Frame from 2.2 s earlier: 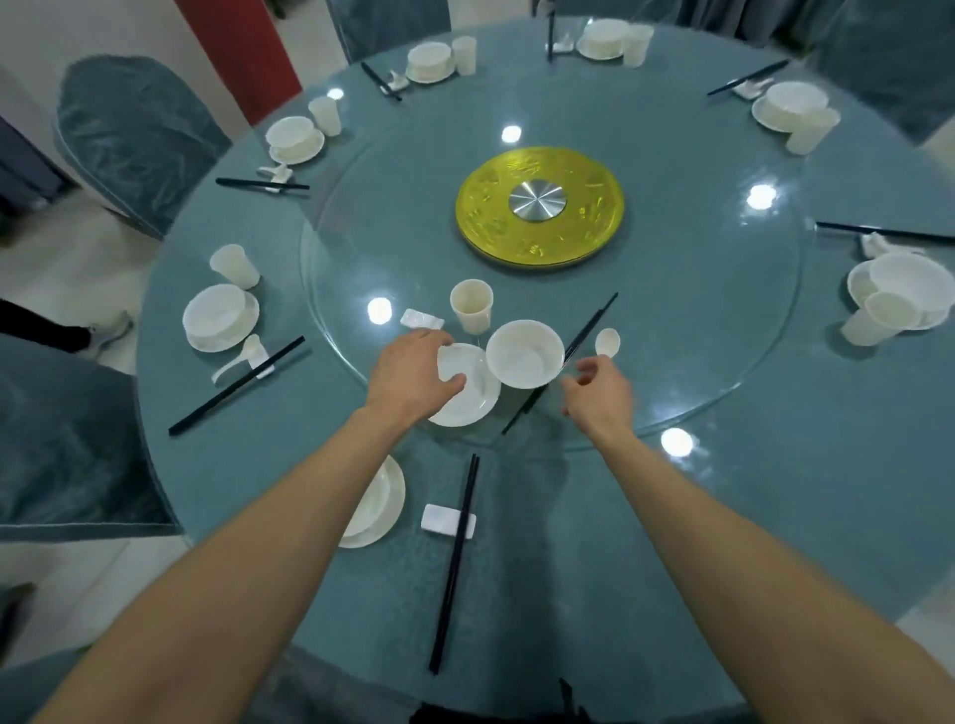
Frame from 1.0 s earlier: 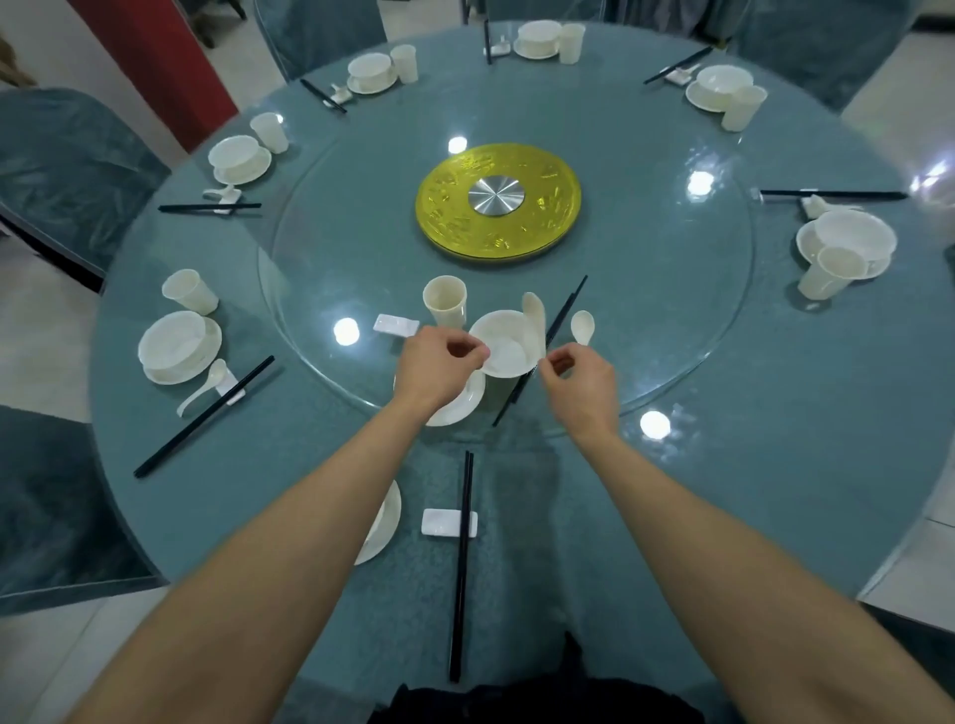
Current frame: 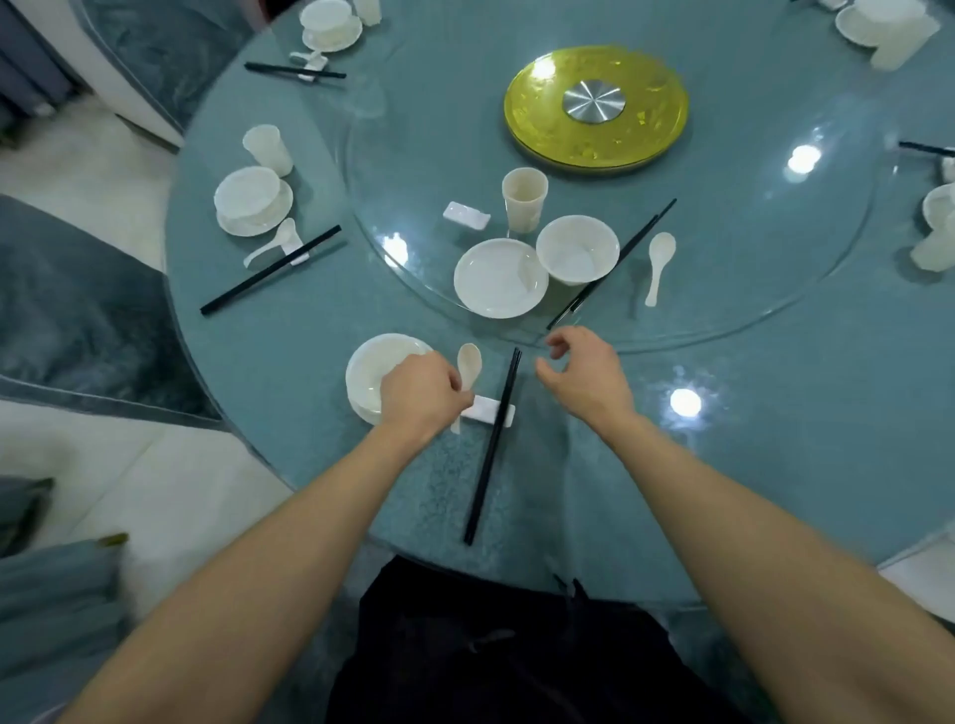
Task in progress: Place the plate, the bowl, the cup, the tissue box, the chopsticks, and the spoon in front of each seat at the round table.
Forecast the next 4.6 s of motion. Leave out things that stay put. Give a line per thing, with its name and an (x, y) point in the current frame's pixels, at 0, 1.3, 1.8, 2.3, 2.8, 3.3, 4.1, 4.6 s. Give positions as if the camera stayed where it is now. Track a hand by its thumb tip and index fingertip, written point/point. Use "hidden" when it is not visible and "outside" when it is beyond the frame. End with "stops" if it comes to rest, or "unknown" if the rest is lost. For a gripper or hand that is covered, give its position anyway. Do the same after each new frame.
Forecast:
white soup spoon: (466, 376) (466, 413) (466, 419) stops
white cup: (524, 205) (524, 205) (524, 205) (524, 205) (527, 205) (550, 178) (601, 194) (563, 179)
white cup: hidden hidden hidden hidden hidden (537, 163) (529, 205) (528, 207)
left hand: (460, 399)/(449, 409) (465, 434)/(446, 443) (469, 432)/(446, 441) (493, 256)/(472, 235) (529, 225)/(539, 174) (545, 193)/(549, 148) (537, 235)/(531, 186) (570, 187)/(561, 159)
right hand: (541, 360)/(549, 346) (527, 353)/(532, 345) (527, 350)/(531, 343) (557, 260)/(563, 251) (577, 241)/(582, 231) (536, 217)/(567, 161) (597, 227)/(622, 185) (553, 219)/(575, 174)

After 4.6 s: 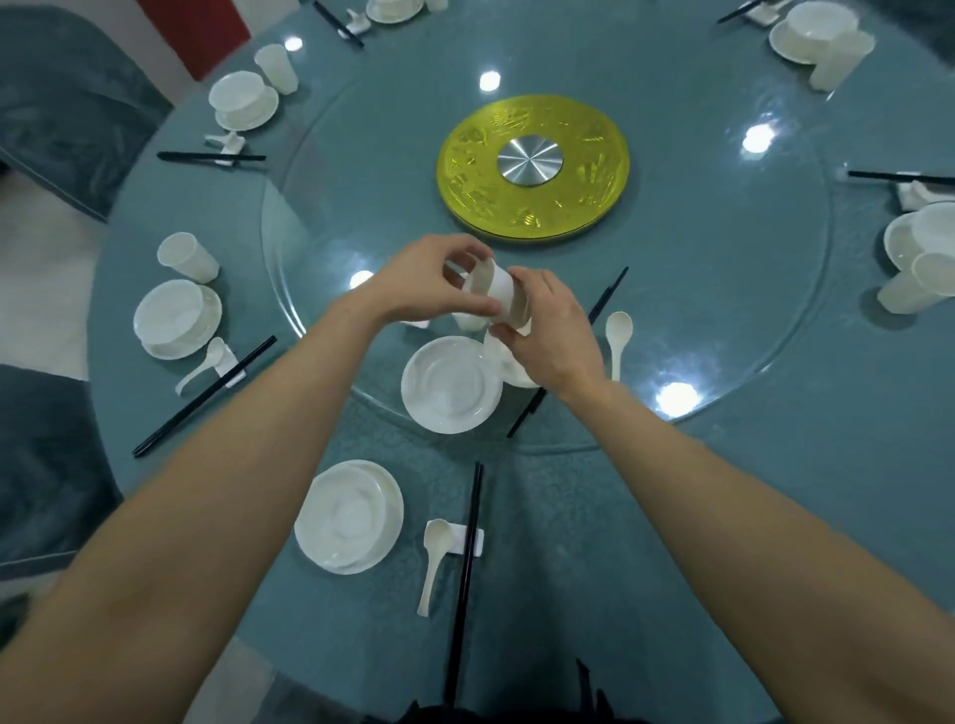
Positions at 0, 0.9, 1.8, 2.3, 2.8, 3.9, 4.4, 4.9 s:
white cup: (497, 293) (297, 439) (296, 452) stops
left hand: (503, 310)/(493, 265) (323, 467)/(301, 423) (357, 440)/(318, 371) (452, 519)/(406, 421) outside/(530, 686) outside outside/(906, 576) (891, 499)/(800, 475)
right hand: (494, 327)/(512, 275) (439, 371)/(431, 338) (449, 422)/(461, 346) (530, 536)/(553, 413) outside/(765, 684) outside outside (952, 427)/(881, 365)

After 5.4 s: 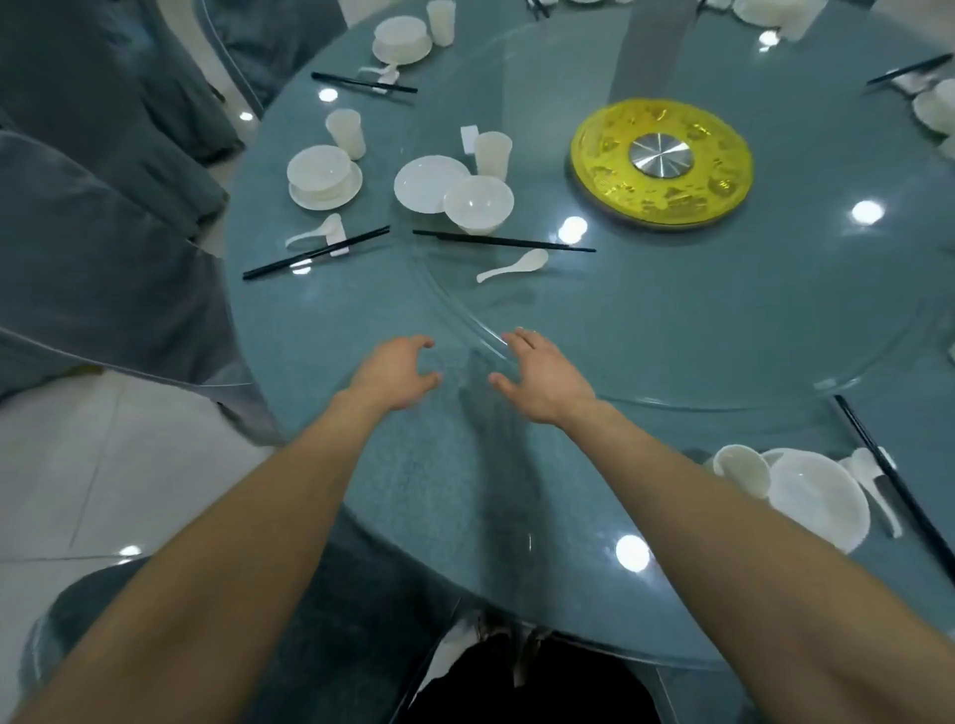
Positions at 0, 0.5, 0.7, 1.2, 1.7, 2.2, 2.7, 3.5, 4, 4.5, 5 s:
small white plate: (430, 184) (430, 184) (430, 184) (430, 184) (430, 184) (430, 184) (473, 321) (434, 392) stops
small white bowl: (477, 205) (477, 205) (477, 205) (477, 205) (477, 205) (477, 205) (477, 205) (477, 205) (572, 298) (465, 336) (431, 384)
left hand: (438, 381)/(426, 348) (426, 366)/(442, 335) (423, 366)/(440, 334) (415, 361)/(439, 335) (438, 319)/(431, 315) (453, 318)/(434, 312) (438, 347)/(432, 338) (420, 352)/(407, 339) (544, 265)/(546, 280) (421, 334)/(433, 325) (392, 383)/(396, 379)
right hand: (493, 375)/(510, 331) (471, 344)/(480, 299) (474, 344)/(481, 302) (513, 364)/(518, 339) (521, 353)/(515, 340) (562, 372)/(560, 377) (574, 381)/(573, 380) (578, 343)/(590, 349) (602, 279)/(609, 296) (463, 377)/(488, 327) (433, 423)/(464, 367)

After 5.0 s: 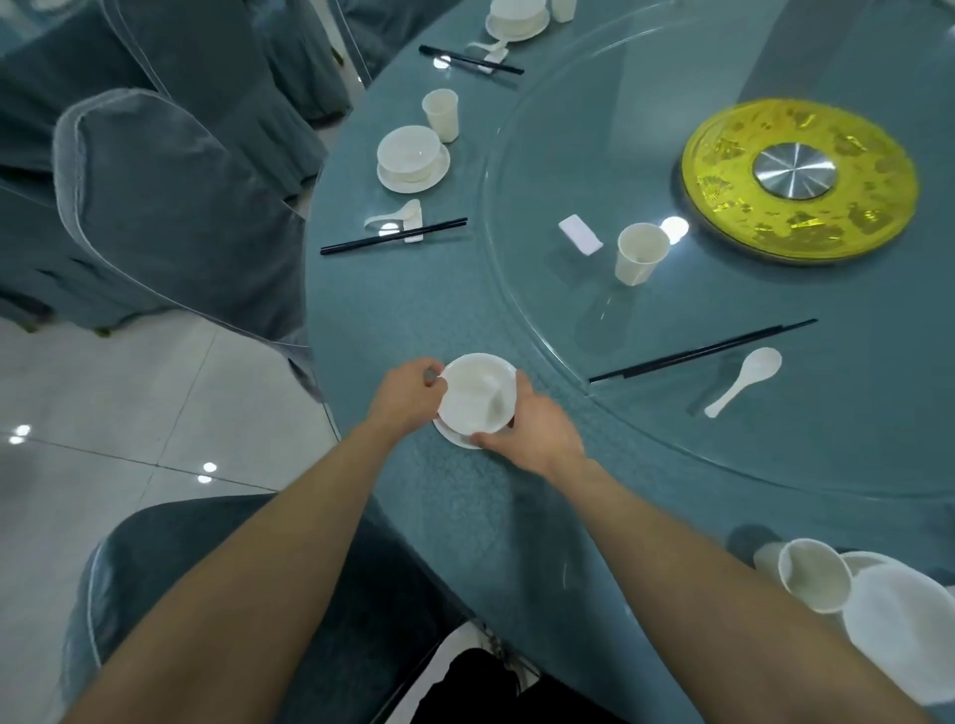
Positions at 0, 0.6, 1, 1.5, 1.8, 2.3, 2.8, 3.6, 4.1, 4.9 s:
small white rectangular chopstick rest: (580, 234) (580, 234) (580, 234) (580, 234) (575, 249) (567, 328) (567, 460) (561, 465) stops
pair of black chopsticks: (703, 351) (703, 351) (703, 351) (703, 351) (703, 351) (703, 351) (703, 351) (701, 352) (686, 353) (656, 361)
left hand: (439, 384)/(444, 379) (464, 321)/(457, 315) (543, 278)/(534, 257) (553, 247)/(587, 217) (545, 259)/(560, 255) (546, 343)/(558, 328) (546, 453)/(564, 443) (650, 366)/(628, 348) (626, 377)/(628, 365) (604, 402)/(599, 399)
right hand: (471, 436)/(516, 381) (509, 385)/(570, 335) (591, 334)/(638, 308) (632, 312)/(678, 292) (633, 316)/(674, 297) (593, 372)/(614, 352) (610, 460)/(633, 439) (686, 424)/(698, 412) (694, 402)/(700, 395) (671, 360)/(657, 369)

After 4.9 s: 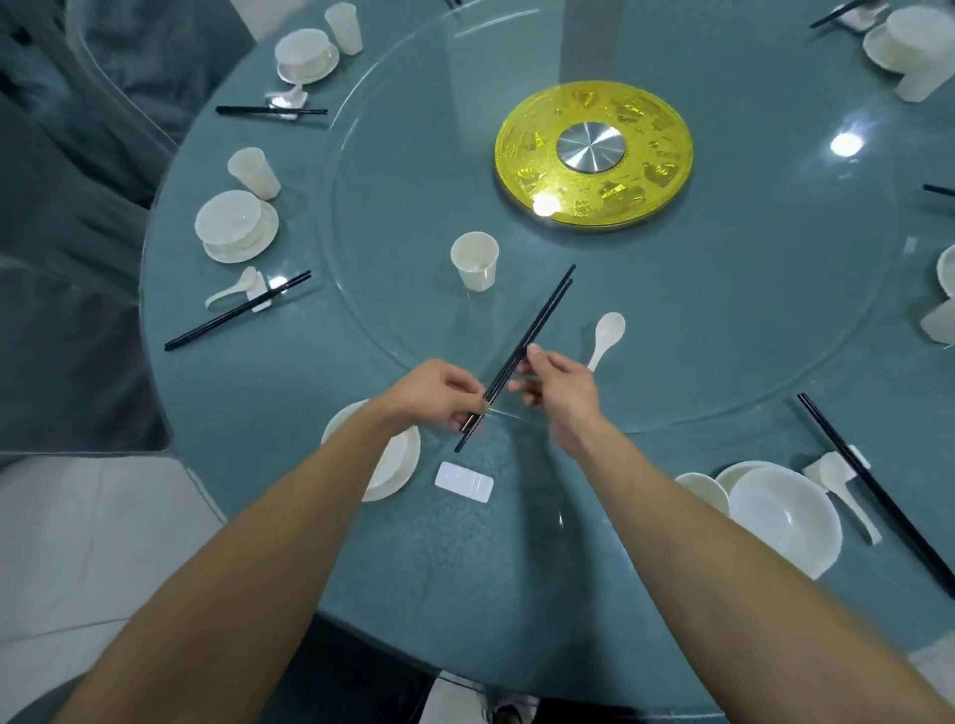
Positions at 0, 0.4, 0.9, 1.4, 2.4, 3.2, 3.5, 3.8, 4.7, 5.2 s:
white soup spoon: (606, 337) (606, 337) (606, 337) (606, 337) (606, 337) (595, 346) (542, 366) (469, 411) (449, 477) (444, 493)
pair of black chopsticks: (516, 357) (486, 416) (468, 497) (464, 526) (461, 541) stops
left hand: (484, 410)/(479, 409) (450, 495)/(446, 479) (444, 581)/(436, 566) (444, 606)/(431, 587) (486, 462)/(475, 464) (583, 379)/(577, 374) (531, 400)/(526, 395) (461, 449)/(453, 444) (449, 512)/(432, 508) (442, 477)/(420, 473)
right hand: (530, 351)/(521, 364) (490, 405)/(488, 413) (476, 493)/(481, 491) (481, 525)/(475, 522) (550, 425)/(541, 422) (634, 371)/(641, 362) (594, 388)/(602, 379) (535, 448)/(543, 431) (520, 503)/(527, 484) (513, 463)/(517, 446)

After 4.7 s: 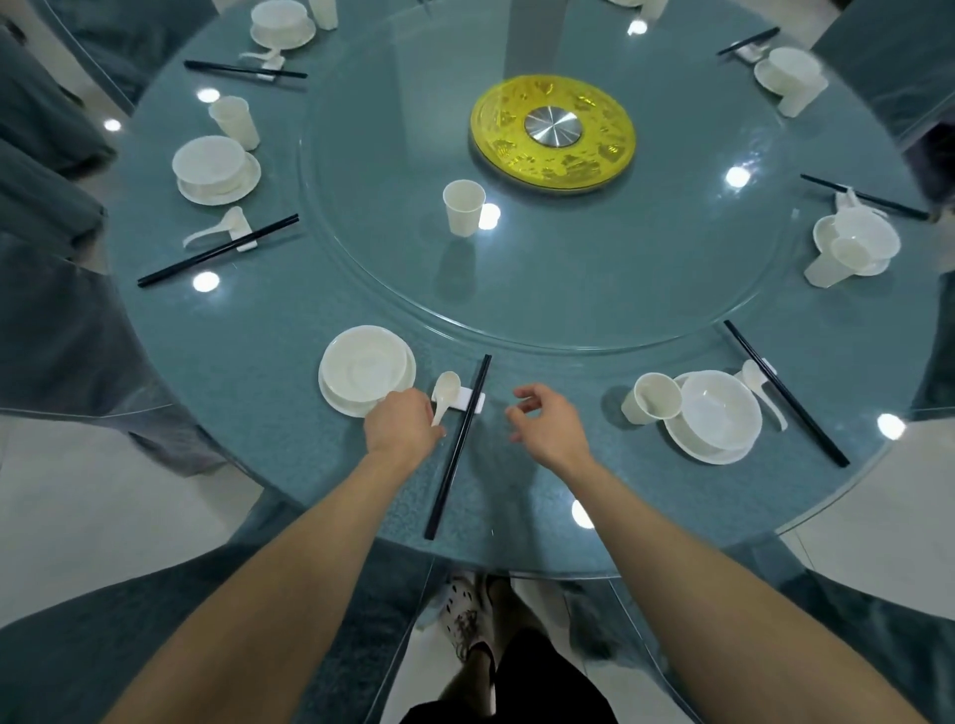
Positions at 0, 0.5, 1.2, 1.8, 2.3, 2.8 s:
white cup: (464, 207) (464, 207) (468, 205) (360, 243) (332, 301) (331, 303)
left hand: (443, 428)/(428, 425) (440, 390)/(420, 387) (484, 228)/(461, 166) (381, 256)/(351, 225) (355, 314)/(323, 286) (360, 318)/(313, 280)
right hand: (511, 410)/(515, 397) (506, 372)/(507, 362) (519, 265)/(530, 252) (462, 284)/(471, 273) (438, 296)/(445, 283) (445, 297)/(451, 284)

